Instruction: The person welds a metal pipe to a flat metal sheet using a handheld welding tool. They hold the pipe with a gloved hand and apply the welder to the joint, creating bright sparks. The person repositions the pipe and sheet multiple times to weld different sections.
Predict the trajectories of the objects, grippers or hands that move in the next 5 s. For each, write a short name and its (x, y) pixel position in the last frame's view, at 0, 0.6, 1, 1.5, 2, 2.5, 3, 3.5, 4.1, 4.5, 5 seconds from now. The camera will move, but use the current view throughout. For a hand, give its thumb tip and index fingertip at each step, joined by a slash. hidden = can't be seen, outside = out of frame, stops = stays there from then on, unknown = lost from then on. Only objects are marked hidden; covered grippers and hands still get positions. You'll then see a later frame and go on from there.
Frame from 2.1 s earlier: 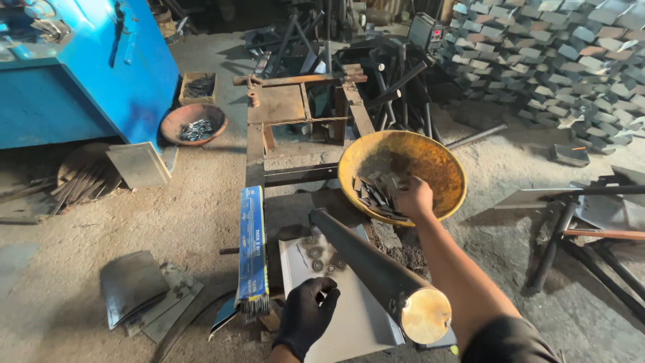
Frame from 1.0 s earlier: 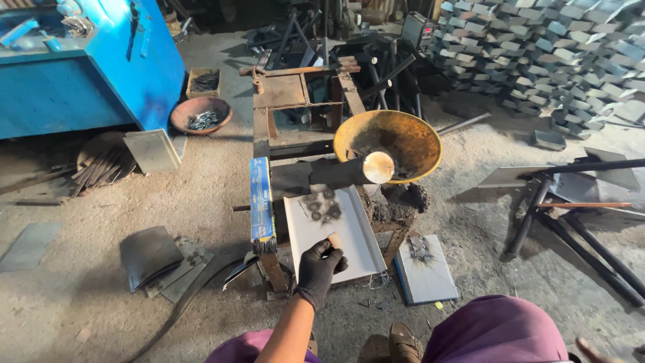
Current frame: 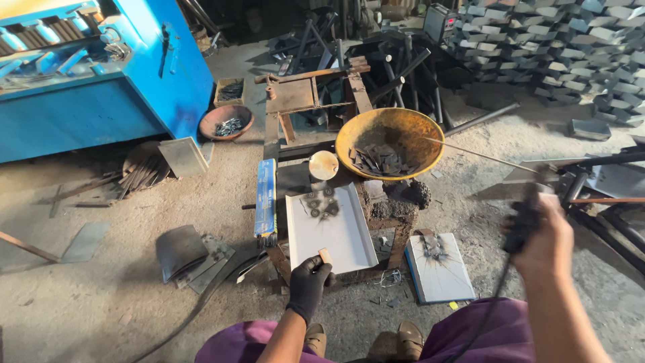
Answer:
welding electrode holder: (527, 215) (407, 208) (421, 212) (436, 202) (407, 213) (405, 215) (404, 216) (406, 218) (402, 217) (401, 220) (396, 221)
small flat metal strip: (324, 256) (319, 254) (316, 234) (312, 212) hidden hidden hidden hidden hidden hidden hidden
left hand: (329, 265)/(331, 266) (323, 262)/(323, 261) (322, 243)/(321, 241) (323, 218)/(317, 221) (318, 201)/(317, 203) (323, 190)/(322, 196) (323, 187)/(324, 193) (329, 184)/(326, 188) (332, 188)/(324, 184) (332, 186)/(325, 185) (344, 189)/(341, 191)
right hand: (546, 200)/(534, 193) (397, 231)/(418, 193) (413, 235)/(431, 200) (424, 222)/(440, 196) (405, 204)/(401, 205) (404, 205)/(402, 210) (402, 206)/(401, 212) (403, 207)/(403, 213) (400, 208)/(399, 212) (398, 210)/(398, 215) (392, 214)/(390, 212)

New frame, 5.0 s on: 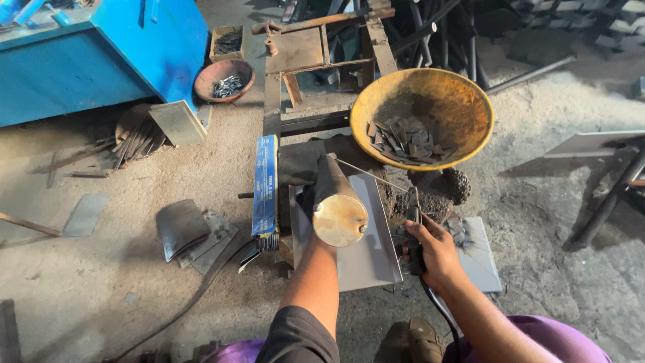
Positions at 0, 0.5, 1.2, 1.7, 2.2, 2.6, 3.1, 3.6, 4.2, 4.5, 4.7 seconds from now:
welding electrode holder: (414, 230) (408, 228) (398, 226) (397, 226) (400, 225) (402, 231) (392, 225) (396, 222) (394, 222) (410, 225) (411, 232)
left hand: (352, 183)/(349, 182) (335, 172)/(336, 174) (330, 159)/(334, 164) (323, 157)/(328, 163) (330, 155)/(338, 167) (326, 157)/(337, 166) (315, 172)/(319, 175) (318, 194)/(315, 185) (306, 196)/(302, 188) (305, 201)/(300, 193) (305, 204)/(300, 196)
right hand: (410, 223)/(407, 216) (400, 229)/(405, 212) (380, 247)/(405, 209) (383, 246)/(407, 212) (393, 233)/(400, 213) (400, 229)/(398, 218) (377, 245)/(401, 210) (382, 235)/(388, 217) (382, 237)/(389, 217) (406, 220)/(403, 216) (412, 221)/(406, 228)

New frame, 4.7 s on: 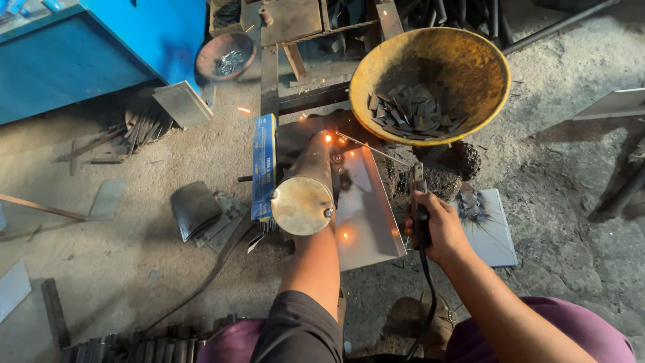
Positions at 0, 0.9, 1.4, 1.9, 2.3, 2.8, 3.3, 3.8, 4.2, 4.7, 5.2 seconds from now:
welding electrode holder: (419, 206) (410, 214) (411, 217) (411, 216) (409, 217) (414, 210) (441, 196) (441, 196) (441, 197) (426, 192) (419, 188)
left hand: (314, 179)/(308, 172) (340, 177)/(338, 172) (340, 175)/(338, 171) (341, 177)/(339, 173) (343, 178)/(341, 174) (342, 179)/(339, 175) (344, 179)/(340, 175) (345, 176)/(341, 173) (349, 182)/(345, 176) (304, 176)/(285, 148) (330, 182)/(316, 150)
right hand: (420, 194)/(415, 202) (413, 198)/(406, 208) (414, 201)/(406, 211) (417, 198)/(407, 207) (413, 200)/(405, 211) (423, 196)/(414, 200) (448, 185)/(440, 190) (450, 185)/(439, 190) (447, 184)/(438, 192) (415, 208)/(433, 173) (409, 211)/(427, 177)

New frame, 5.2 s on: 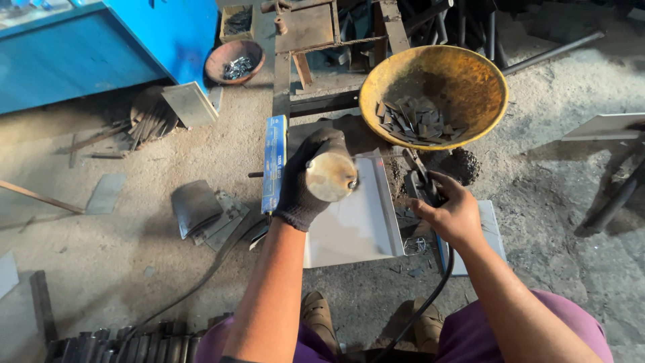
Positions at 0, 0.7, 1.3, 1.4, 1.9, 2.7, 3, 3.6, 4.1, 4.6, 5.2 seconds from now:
dark metal pipe with capped end: (331, 169) (317, 168) (314, 170) (315, 170) (312, 174) (311, 176) (304, 179) (306, 180) (305, 179) (307, 179) (302, 181)
welding electrode holder: (423, 184) (409, 182) (407, 189) (407, 189) (408, 187) (410, 190) (410, 188) (409, 191) stops
left hand: (347, 168)/(337, 138) (350, 161)/(345, 134) (351, 163)/(348, 136) (355, 166)/(353, 132) (355, 167)/(359, 142) (356, 156)/(359, 132) (348, 150)/(346, 154) (350, 166)/(358, 136) (355, 167)/(354, 136) (358, 171)/(357, 143) (354, 167)/(352, 145)
right hand: (414, 203)/(431, 175) (400, 204)/(419, 171) (394, 214)/(413, 178) (394, 215)/(414, 179) (397, 212)/(416, 176) (398, 212)/(417, 178) stops

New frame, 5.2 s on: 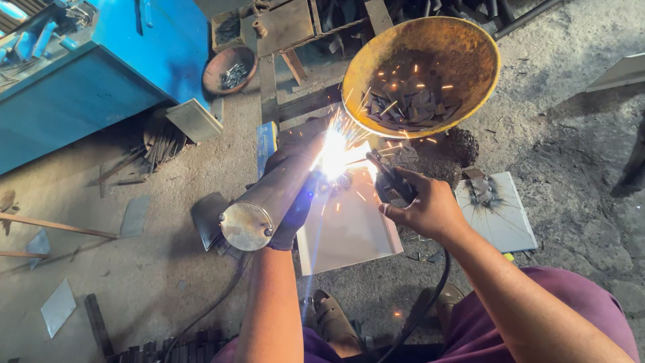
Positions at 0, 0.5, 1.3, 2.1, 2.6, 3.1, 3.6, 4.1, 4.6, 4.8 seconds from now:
welding electrode holder: (391, 182) (392, 180) (391, 177) (390, 178) (403, 164) (410, 187) (403, 196) stops
left hand: (324, 168)/(318, 146) (318, 168)/(317, 147) (323, 172)/(315, 149) (324, 173)/(314, 150) (321, 170)/(302, 149) (321, 175)/(299, 152) (324, 174)/(308, 161) (320, 175)/(302, 152) (322, 174)/(301, 152) (322, 177)/(309, 155)
right hand: (381, 209)/(398, 167) (382, 206)/(398, 167) (383, 206)/(401, 167) (382, 207)/(399, 169) (389, 188)/(408, 158) (416, 175)/(406, 180) (405, 178)/(397, 183) stops

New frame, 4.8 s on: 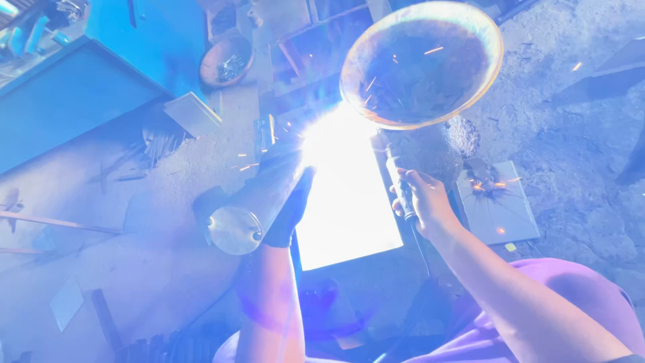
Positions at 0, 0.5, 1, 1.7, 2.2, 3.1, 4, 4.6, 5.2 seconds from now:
dark metal pipe with capped end: (272, 190) (277, 184) (274, 168) (307, 168) (456, 179) (424, 97) (332, 109) (325, 110) (325, 110)
flat metal sheet with folded edges: (345, 206) (345, 206) (345, 206) (356, 219) (512, 265) (451, 221) (348, 200) (334, 191) (334, 191)
welding electrode holder: (401, 188) (439, 172) (620, 218) outside outside outside (382, 250) (323, 245) (325, 243)
small flat metal strip: (326, 151) (326, 151) (326, 151) (343, 170) (459, 218) (383, 215) (305, 205) (265, 200) (265, 200)
left hand: (321, 169)/(307, 147) (325, 166)/(313, 145) (310, 161)/(296, 138) (387, 139)/(376, 108) (526, 113)/(494, 70) (434, 117)/(411, 105) (335, 138)/(323, 105) (148, 227)/(155, 224) (122, 233)/(125, 228)
right hand: (406, 173)/(398, 172) (445, 157)/(437, 159) outside/(608, 206) outside outside outside (404, 294)/(392, 242) (346, 273)/(322, 240) (350, 271)/(325, 237)

